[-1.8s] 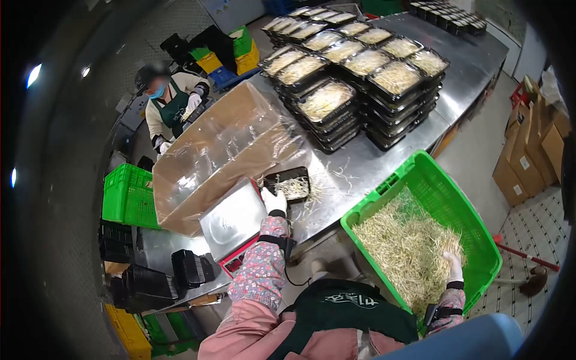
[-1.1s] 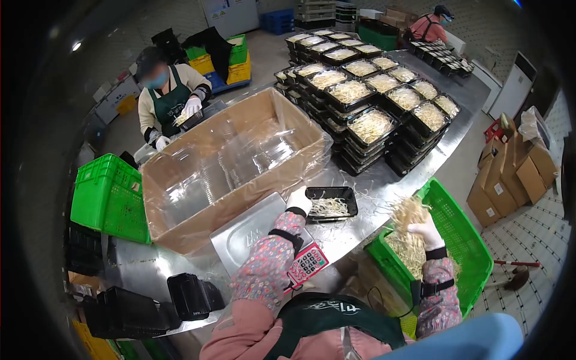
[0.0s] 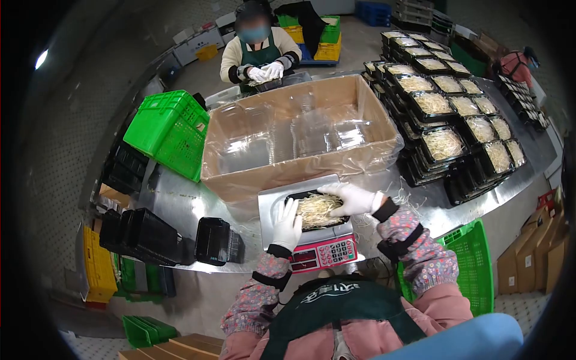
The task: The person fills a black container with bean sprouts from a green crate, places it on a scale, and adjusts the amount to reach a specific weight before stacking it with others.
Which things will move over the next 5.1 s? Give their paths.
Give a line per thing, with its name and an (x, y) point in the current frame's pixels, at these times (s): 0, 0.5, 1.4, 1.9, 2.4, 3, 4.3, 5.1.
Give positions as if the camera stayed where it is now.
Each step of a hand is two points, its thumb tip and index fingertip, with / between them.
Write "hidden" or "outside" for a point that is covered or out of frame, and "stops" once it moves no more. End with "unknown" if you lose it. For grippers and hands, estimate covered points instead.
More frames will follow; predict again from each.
black plastic tray: (318, 211) (316, 208) (315, 203) (277, 209) (304, 198) (311, 196) (319, 202) (319, 202)
handful of bean sprouts: (317, 211) (310, 205) (295, 209) (286, 210) (311, 199) (319, 198) stops
left hand: (299, 218)/(295, 201) (326, 212)/(323, 200) (319, 211)/(314, 200) (286, 217)/(273, 201) (313, 206)/(302, 187) (317, 205)/(307, 185) (435, 266)/(440, 259) (432, 266)/(439, 263)
right hand: (331, 214)/(320, 188) (312, 208)/(319, 194) (307, 201)/(311, 199) (312, 207)/(314, 186) (329, 213)/(329, 199) (338, 250)/(335, 242) (420, 268)/(430, 262) (407, 274)/(415, 264)

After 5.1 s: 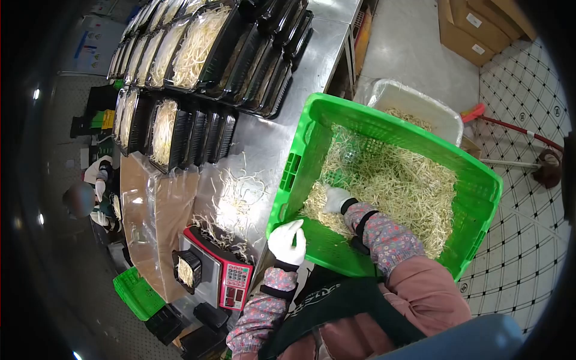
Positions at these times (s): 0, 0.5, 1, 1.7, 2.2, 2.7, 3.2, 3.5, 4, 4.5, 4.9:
left hand: (298, 229)/(301, 222) (300, 231)/(301, 225) (316, 227)/(318, 214) (400, 230)/(408, 212) (419, 186)/(423, 165) (380, 260)/(405, 224) (371, 236)/(382, 227) (394, 249)/(409, 224) (393, 210)/(399, 203) (386, 224)/(391, 203) (359, 249)/(360, 233)
right hand: (324, 211)/(327, 187) (336, 192)/(344, 159) (408, 217)/(410, 188) (419, 224)/(425, 206) (428, 184)/(434, 173) (422, 258)/(423, 231) (447, 223)/(450, 212) (410, 241)/(417, 200) (441, 209)/(439, 205) (418, 211)/(423, 183) (404, 227)/(411, 201)

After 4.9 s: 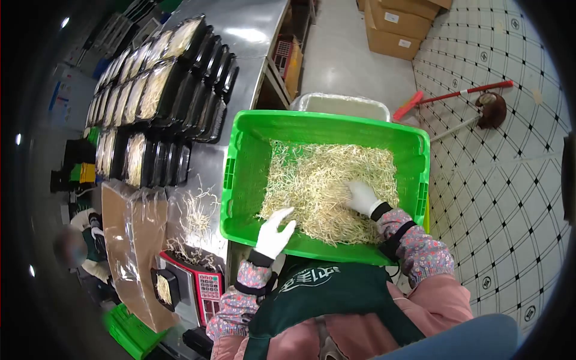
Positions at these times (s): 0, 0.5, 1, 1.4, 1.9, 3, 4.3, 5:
handful of bean sprouts: (338, 193) (349, 175) (177, 235) (180, 239) (181, 231) (175, 230) (160, 300) hidden
left hand: (294, 223)/(291, 208) (258, 267)/(254, 254) (172, 326)/(166, 321) (186, 347)/(181, 343) (172, 325)/(164, 322) (171, 297)/(162, 293) (161, 310)/(154, 308) (163, 307)/(152, 303)
right hand: (345, 206)/(344, 181) (354, 191)/(355, 175) (189, 248)/(175, 231) (188, 243)/(173, 227) (187, 236)/(182, 227) (174, 230)/(171, 220) (160, 297)/(151, 292) (161, 285)/(141, 275)

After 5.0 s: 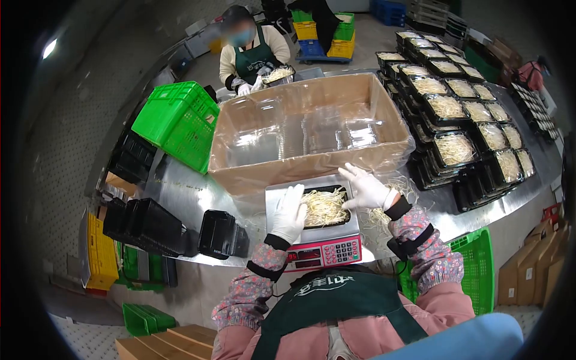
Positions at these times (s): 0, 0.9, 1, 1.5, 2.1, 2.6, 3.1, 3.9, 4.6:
black plastic tray: (322, 207) (317, 208) (317, 207) (317, 204) (292, 219) (321, 202) (322, 201) (317, 203) (317, 204)
left hand: (303, 207)/(299, 187) (304, 221)/(289, 193) (294, 220)/(280, 196) (323, 207)/(322, 198) (295, 223)/(292, 206) (326, 205)/(323, 188) (307, 203)/(305, 188) (266, 212)/(264, 201) (307, 207)/(303, 191)
right hand: (345, 205)/(343, 169) (322, 205)/(321, 197) (328, 203)/(325, 195) (312, 202)/(322, 191) (332, 202)/(334, 182) (379, 203)/(387, 194) (380, 202)/(390, 195) (376, 181)/(377, 176) (310, 221)/(309, 199)

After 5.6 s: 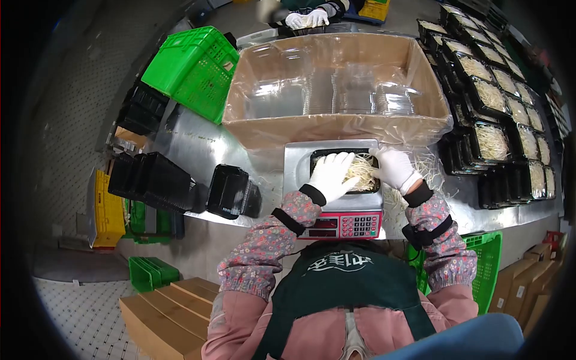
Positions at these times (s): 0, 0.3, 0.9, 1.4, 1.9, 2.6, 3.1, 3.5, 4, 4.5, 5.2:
black plastic tray: (345, 171) (345, 171) (346, 172) (345, 170) (351, 169) (348, 170) (349, 171) (340, 174) (338, 176) (335, 169) (334, 164)
clear plastic lid: hidden hidden hidden hidden (395, 98) (432, 74) (361, 166) (340, 172) (338, 173) (335, 168) (334, 163)
left hand: (355, 179)/(351, 155) (357, 179)/(350, 152) (325, 180)/(308, 151) (356, 175)/(356, 160) (334, 168)/(331, 151) (355, 171)/(359, 157) (336, 166)/(334, 150) (307, 159)/(303, 156) (306, 165)/(306, 160) (312, 191)/(305, 190) (326, 179)/(342, 189)
right hand: (374, 172)/(373, 155) (389, 161)/(393, 159) (372, 161)/(368, 149) (349, 164)/(355, 152) (411, 92)/(413, 79) (449, 88)/(452, 71) (388, 160)/(388, 146) (365, 152)/(369, 152) (359, 149)/(364, 155) (364, 181)/(372, 179) (305, 159)/(312, 137)

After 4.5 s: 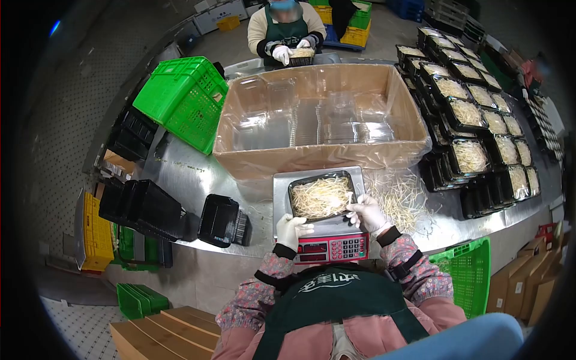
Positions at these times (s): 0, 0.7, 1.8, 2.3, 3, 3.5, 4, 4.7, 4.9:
black plastic tray: (322, 196) (321, 192) (477, 148) stops
clear plastic lid: (322, 195) (321, 191) (478, 147) stops
black plastic tray: (219, 220) (219, 220) (219, 220) (219, 220) (219, 220) (219, 220) (219, 220) (211, 217) (199, 215)
left hand: (302, 218)/(294, 217) (314, 207)/(329, 214) (340, 201)/(346, 205) (344, 195)/(350, 199) (280, 213)/(285, 213) (257, 224)/(262, 224) (226, 230)/(212, 226) (221, 232)/(218, 232) (208, 231)/(201, 231)
right hand: (350, 206)/(358, 204) (294, 188)/(300, 168) (491, 154)/(496, 164) (470, 149)/(477, 140) (424, 196)/(429, 181) (407, 177)/(417, 166) (367, 184)/(367, 168) (357, 204)/(355, 190) (404, 195)/(406, 189)

